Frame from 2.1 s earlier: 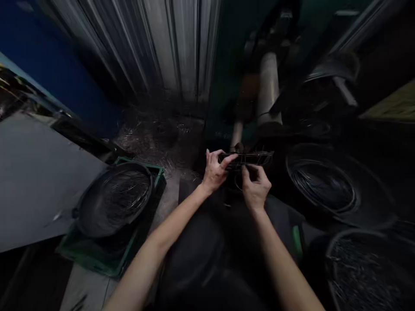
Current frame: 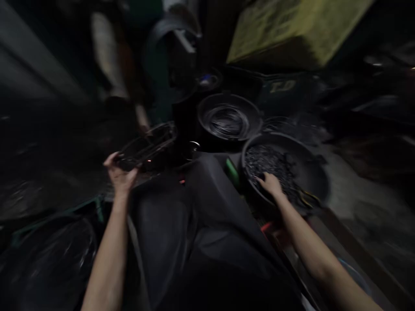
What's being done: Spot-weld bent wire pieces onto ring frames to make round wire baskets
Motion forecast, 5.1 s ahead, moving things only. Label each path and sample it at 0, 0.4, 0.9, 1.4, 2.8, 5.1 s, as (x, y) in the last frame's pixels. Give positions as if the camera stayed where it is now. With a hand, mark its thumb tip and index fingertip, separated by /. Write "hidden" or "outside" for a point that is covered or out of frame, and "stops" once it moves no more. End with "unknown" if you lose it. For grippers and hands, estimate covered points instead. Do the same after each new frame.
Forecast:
round wire basket frame: (147, 148) (157, 166) (168, 162) (159, 161) (152, 147) (176, 183)
small bent wire piece: hidden hidden (183, 165) (161, 156) (151, 148) hidden
left hand: (145, 165)/(122, 154) (153, 185)/(129, 169) (155, 178)/(154, 156) (149, 175)/(151, 155) (142, 164)/(141, 145) (162, 197)/(158, 173)

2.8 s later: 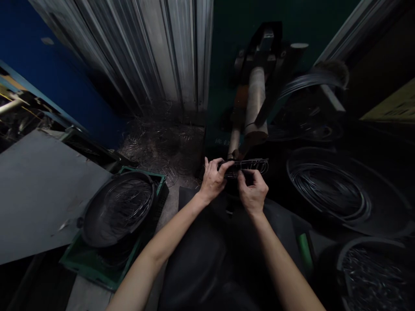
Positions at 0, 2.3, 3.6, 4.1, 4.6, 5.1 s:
round wire basket frame: (240, 168) (236, 211) hidden (238, 188) (247, 186) (236, 181)
small bent wire piece: hidden hidden hidden (278, 234) (254, 196) (239, 181)
left hand: (220, 175)/(231, 161) (216, 213)/(226, 190) unknown
right hand: (240, 172)/(241, 173) (391, 294)/(375, 278) unknown

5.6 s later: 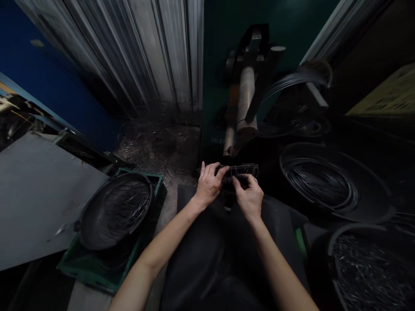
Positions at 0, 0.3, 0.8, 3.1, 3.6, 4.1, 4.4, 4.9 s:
round wire basket frame: (230, 173) (231, 168) (231, 164) hidden hidden (230, 196) (241, 201) (237, 203)
right hand: (234, 177)/(235, 179) (233, 173)/(234, 174) (233, 170)/(234, 171) (370, 298)/(378, 299) (350, 287)/(359, 289) (407, 302)/(394, 291) (350, 258)/(340, 252) (270, 227)/(270, 225)

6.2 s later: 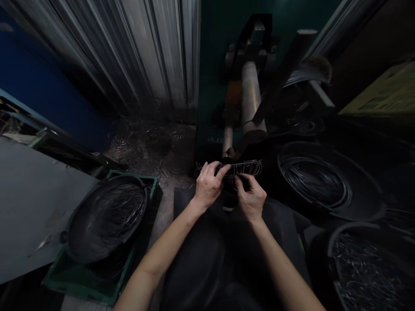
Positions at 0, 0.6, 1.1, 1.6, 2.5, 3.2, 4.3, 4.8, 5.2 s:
round wire basket frame: (231, 169) (231, 164) (231, 165) (225, 167) (236, 193) (238, 200) (235, 212) stops
small bent wire piece: hidden hidden hidden hidden (240, 193) hidden (244, 225) (240, 222) (241, 221)
left hand: (219, 178)/(228, 165) (219, 172)/(228, 160) (221, 171)/(229, 159) (216, 181)/(205, 159) (224, 202)/(229, 183) (247, 227)/(264, 228) (229, 224)/(238, 212) (228, 223)/(235, 207) (225, 222)/(233, 205)
right hand: (237, 178)/(236, 176) (237, 173)/(236, 171) (236, 172)/(235, 170) (309, 221)/(310, 216) (243, 199)/(240, 196) (260, 230)/(257, 230) (248, 227)/(246, 230) (250, 224)/(247, 225) (251, 224)/(247, 222)

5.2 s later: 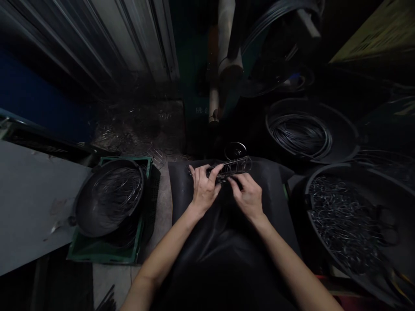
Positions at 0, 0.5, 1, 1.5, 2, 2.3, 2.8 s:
round wire basket frame: (222, 170) (222, 170) (224, 173) (220, 160) (217, 143) (217, 136) (216, 129)
small bent wire piece: (228, 177) (239, 174) (239, 176) (226, 159) (221, 145) (219, 139) (219, 132)
left hand: (215, 182)/(220, 165) (213, 181)/(217, 162) (210, 182)/(214, 164) (208, 170)/(213, 153) (205, 156)/(207, 138) (205, 150)/(206, 132) (205, 144)/(205, 126)
right hand: (236, 177)/(233, 177) (241, 178)/(239, 174) (239, 179)/(239, 179) (228, 163)/(228, 162) (222, 151)/(222, 149) (221, 144)/(221, 143) (220, 138)/(220, 136)

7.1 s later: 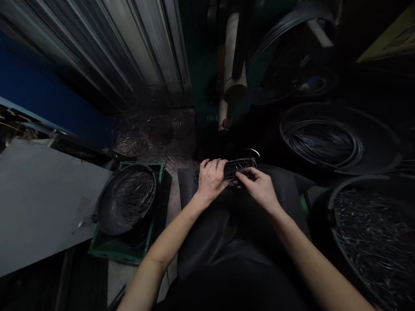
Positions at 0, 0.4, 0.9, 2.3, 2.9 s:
round wire basket frame: (230, 169) (227, 159) (222, 146) (222, 134) (226, 136)
small bent wire piece: (235, 170) (231, 160) (226, 147) (227, 135) hidden
left hand: (226, 179)/(227, 162) (223, 168)/(225, 152) (219, 153)/(222, 140) (221, 143)/(223, 131) (224, 148)/(220, 131)
right hand: (235, 173)/(238, 175) (231, 161)/(233, 164) (228, 150)/(229, 150) (229, 139)/(228, 140) (242, 152)/(247, 142)

